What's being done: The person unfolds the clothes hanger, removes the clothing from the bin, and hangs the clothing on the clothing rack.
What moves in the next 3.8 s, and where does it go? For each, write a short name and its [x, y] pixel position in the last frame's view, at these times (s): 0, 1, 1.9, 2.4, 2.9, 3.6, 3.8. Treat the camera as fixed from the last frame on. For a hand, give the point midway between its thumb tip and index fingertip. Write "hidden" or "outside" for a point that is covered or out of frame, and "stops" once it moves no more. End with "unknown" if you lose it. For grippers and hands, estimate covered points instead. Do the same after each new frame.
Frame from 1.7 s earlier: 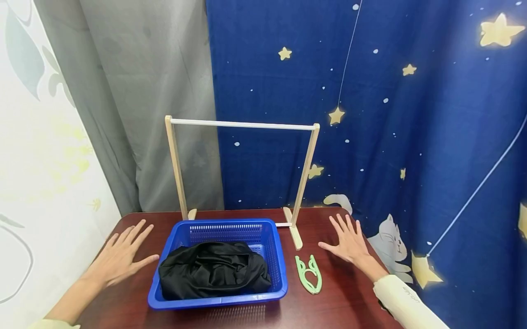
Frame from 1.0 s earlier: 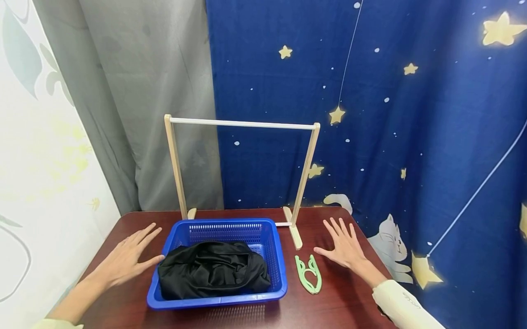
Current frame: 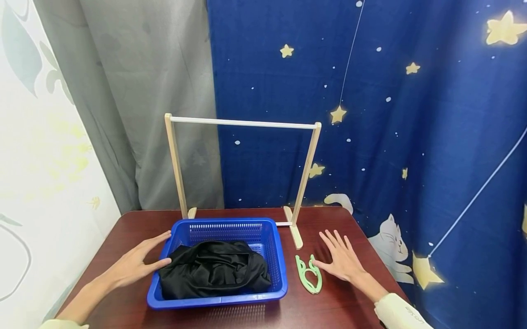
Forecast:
right hand: [313, 248] [312, 259] [310, 267] [310, 269] [310, 269] [313, 265] [314, 264]

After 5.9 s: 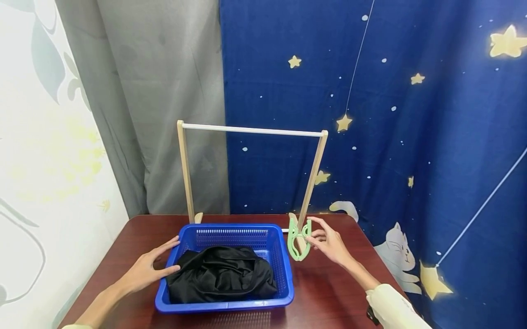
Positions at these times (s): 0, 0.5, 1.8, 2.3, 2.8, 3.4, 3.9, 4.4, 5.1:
light green folding clothes hanger: [299, 241] [289, 237] [264, 237] [255, 232] [247, 235] [241, 235] [242, 236] [241, 240] [240, 241]
right hand: [302, 230] [291, 225] [267, 223] [257, 218] [247, 220] [244, 220] [243, 220] [251, 220] [261, 224]

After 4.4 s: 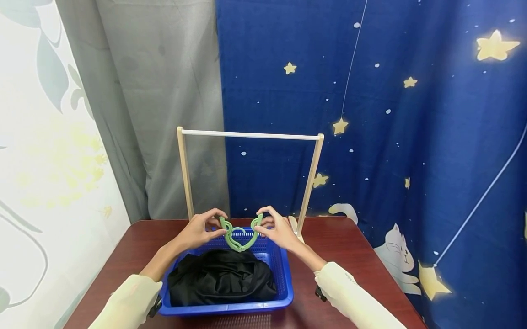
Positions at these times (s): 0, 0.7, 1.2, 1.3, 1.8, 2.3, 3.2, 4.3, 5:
light green folding clothes hanger: [240, 242] [239, 243] [240, 242] [241, 240] [243, 235] [246, 231] [247, 224] stops
left hand: [222, 228] [214, 229] [212, 229] [212, 228] [208, 227] [205, 225] [204, 224] [204, 229] [208, 230]
right hand: [250, 222] [260, 227] [262, 229] [263, 229] [266, 233] [268, 235] [264, 240] [262, 242] [250, 231]

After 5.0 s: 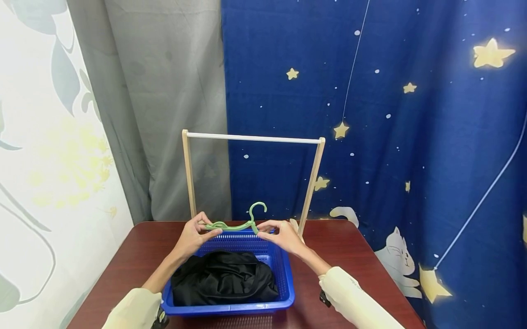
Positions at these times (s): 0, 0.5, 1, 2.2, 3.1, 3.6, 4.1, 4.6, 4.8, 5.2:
light green folding clothes hanger: [252, 224] [251, 224] [250, 226] [251, 229] [251, 231] stops
left hand: [211, 230] [212, 232] [214, 233] [221, 235] [227, 233] [237, 233] [239, 232] [230, 228] [221, 228] [207, 227]

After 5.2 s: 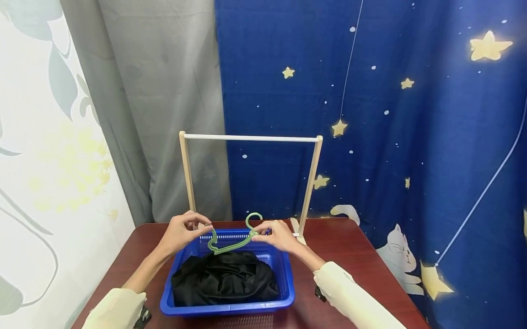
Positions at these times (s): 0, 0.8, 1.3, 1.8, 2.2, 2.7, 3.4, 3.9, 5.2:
light green folding clothes hanger: [252, 233] [252, 229] [254, 226] [254, 225] [253, 226] [253, 227] [247, 227] [246, 228] [232, 231]
left hand: [205, 228] [185, 235] [180, 240] [179, 247] [179, 248] [180, 245] [195, 241] [203, 238] [226, 235]
right hand: [247, 237] [248, 232] [249, 230] [248, 228] [248, 229] [248, 231] [242, 232] [241, 231] [232, 233]

